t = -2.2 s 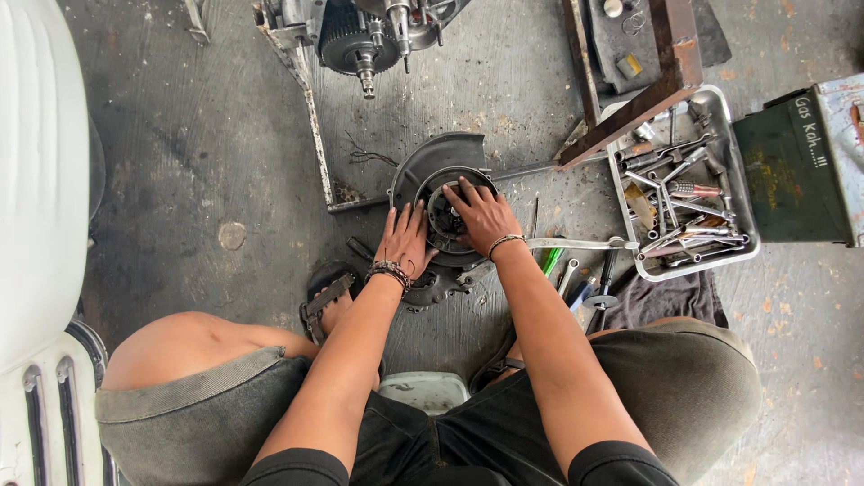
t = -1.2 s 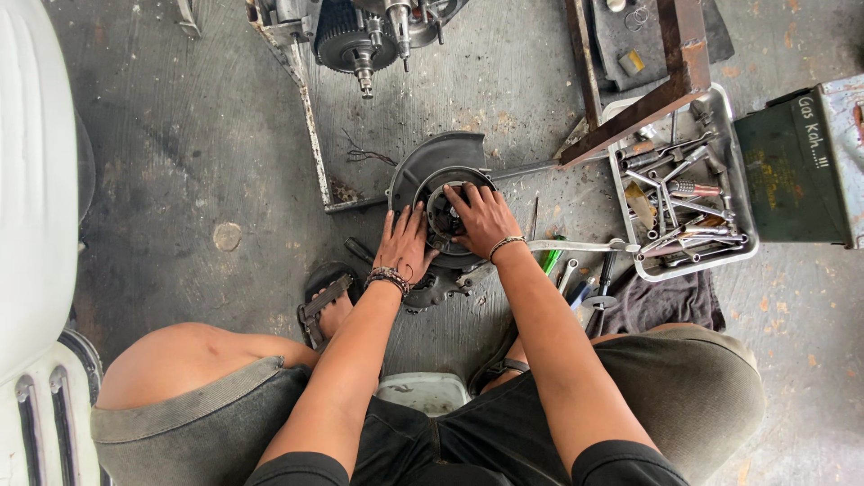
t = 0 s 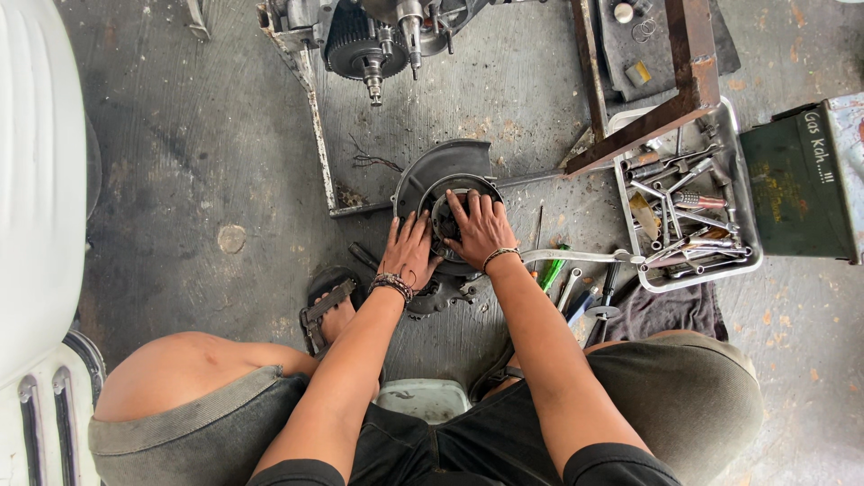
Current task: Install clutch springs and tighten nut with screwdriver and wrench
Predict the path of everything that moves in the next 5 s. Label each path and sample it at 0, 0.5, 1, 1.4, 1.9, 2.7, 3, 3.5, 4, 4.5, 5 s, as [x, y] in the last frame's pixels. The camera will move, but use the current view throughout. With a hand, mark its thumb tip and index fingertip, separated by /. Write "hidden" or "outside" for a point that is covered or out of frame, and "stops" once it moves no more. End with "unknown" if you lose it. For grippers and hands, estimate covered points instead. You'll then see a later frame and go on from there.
left hand: [441, 258]/[430, 223] [439, 258]/[433, 221] [413, 240]/[411, 224] [411, 261]/[407, 240] [429, 250]/[430, 223] [429, 243]/[424, 210] [427, 228]/[418, 204] [424, 227]/[418, 202] [425, 224]/[417, 207] [427, 222]/[418, 192] [422, 222]/[419, 193]
right hand: [445, 243]/[450, 190] [478, 219]/[497, 186] [504, 237]/[513, 216] [525, 256]/[531, 239] [508, 246]/[515, 229] [439, 235]/[484, 188] [432, 227]/[474, 190] [435, 226]/[472, 191] [450, 219]/[474, 183] [441, 237]/[461, 180] [440, 238]/[461, 180]

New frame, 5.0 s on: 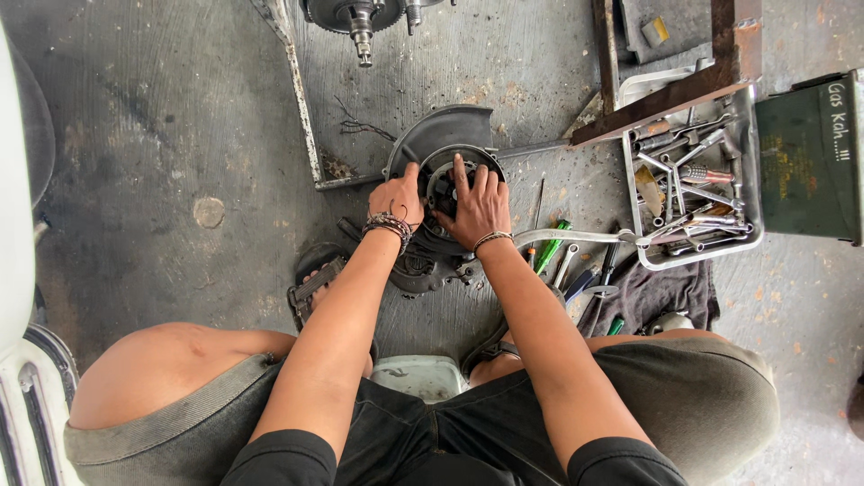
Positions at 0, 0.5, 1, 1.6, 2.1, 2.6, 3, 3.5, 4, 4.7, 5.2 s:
left hand: [416, 200]/[412, 167] [424, 205]/[413, 171] [424, 206]/[419, 190] [409, 222]/[410, 208] [409, 233]/[408, 216] [413, 237]/[409, 218] [459, 222]/[458, 208] [603, 275]/[607, 263] [565, 237]/[568, 229] [466, 199]/[469, 195] [508, 214]/[509, 206]
right hand: [435, 217]/[459, 155] [488, 198]/[515, 164] [516, 203]/[530, 185] [520, 228]/[530, 210] [520, 233]/[528, 216] [517, 234]/[526, 217] [576, 231]/[587, 222] [610, 278]/[619, 274] [551, 279]/[550, 275] [551, 284]/[560, 282] [540, 252]/[542, 254]

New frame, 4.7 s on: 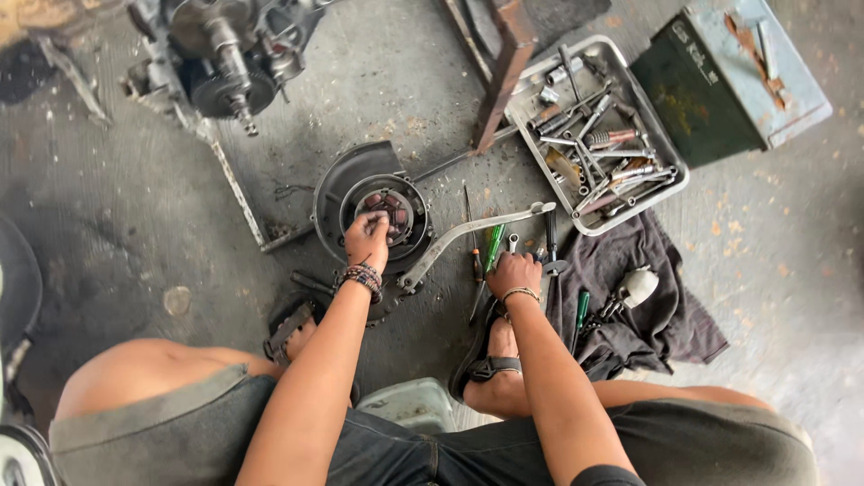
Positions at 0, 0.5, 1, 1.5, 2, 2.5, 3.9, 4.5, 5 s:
small metal screw: hidden hidden [370, 225] [343, 236] [348, 230] hidden hidden hidden hidden
left hand: [383, 218]/[386, 214] [418, 217]/[419, 211] [367, 238]/[364, 233] [350, 237]/[350, 233] stops
right hand: [492, 272]/[504, 269] [460, 242]/[466, 245] [374, 226]/[380, 226] [408, 236]/[407, 226] [412, 246]/[414, 235] [409, 246]/[413, 238] [408, 246]/[414, 241] [404, 245]/[409, 232] [375, 245]/[387, 210]

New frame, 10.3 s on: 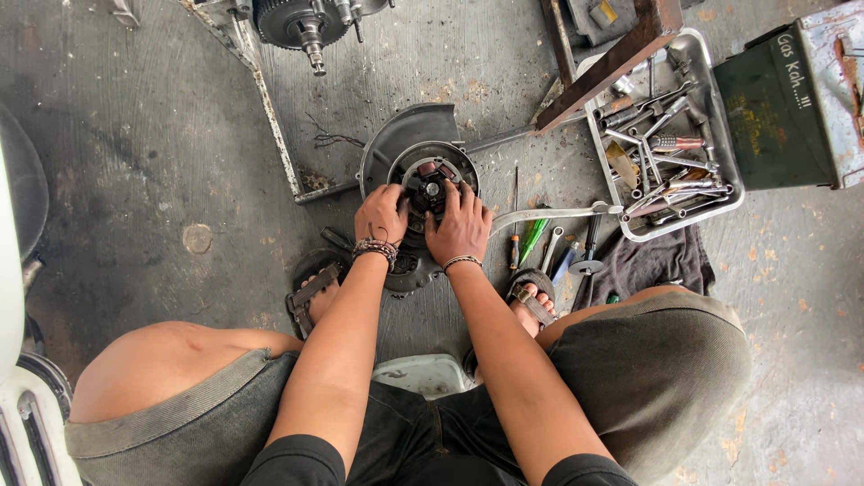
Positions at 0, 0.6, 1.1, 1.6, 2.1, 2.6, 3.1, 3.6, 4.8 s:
left hand: [406, 200]/[403, 195] [407, 202]/[400, 193] [406, 201]/[401, 196] [405, 201]/[402, 193] [406, 200]/[403, 194] [407, 200]/[402, 192] [406, 201]/[403, 195] [465, 179]/[460, 173] [502, 197]/[504, 191]
right hand: [428, 218]/[448, 183] [428, 218]/[449, 182] [428, 217]/[448, 182] [428, 218]/[448, 183] [428, 217]/[449, 183] [428, 217]/[448, 182] [429, 217]/[449, 183] [519, 197]/[532, 184] [510, 244]/[519, 237]

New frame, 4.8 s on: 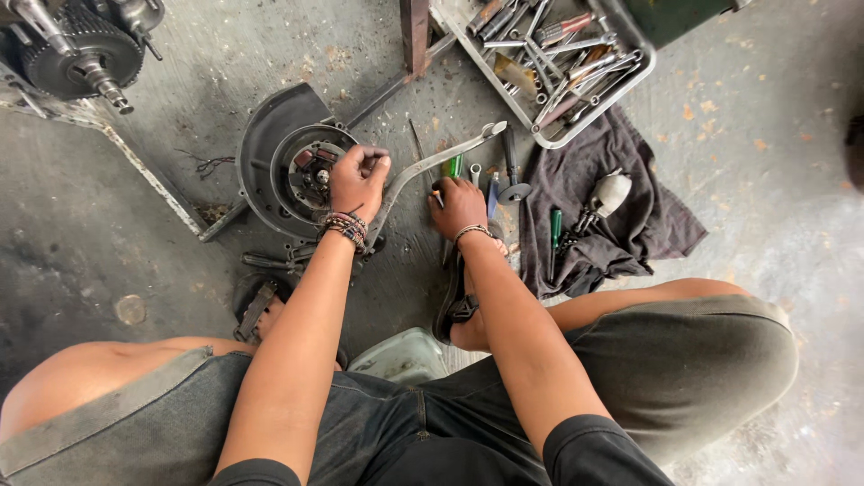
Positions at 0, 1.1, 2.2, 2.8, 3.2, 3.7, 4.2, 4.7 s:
left hand: [384, 159]/[384, 151] [448, 244]/[441, 237] [400, 222]/[389, 220] [339, 204]/[335, 201] [356, 191]/[350, 186] [360, 179]/[354, 184] [373, 180]/[366, 175] [359, 182]/[353, 185]
right hand: [431, 200]/[437, 190] [479, 223]/[480, 224] [405, 201]/[407, 199] [380, 194]/[381, 176] [383, 196]/[386, 179] stops

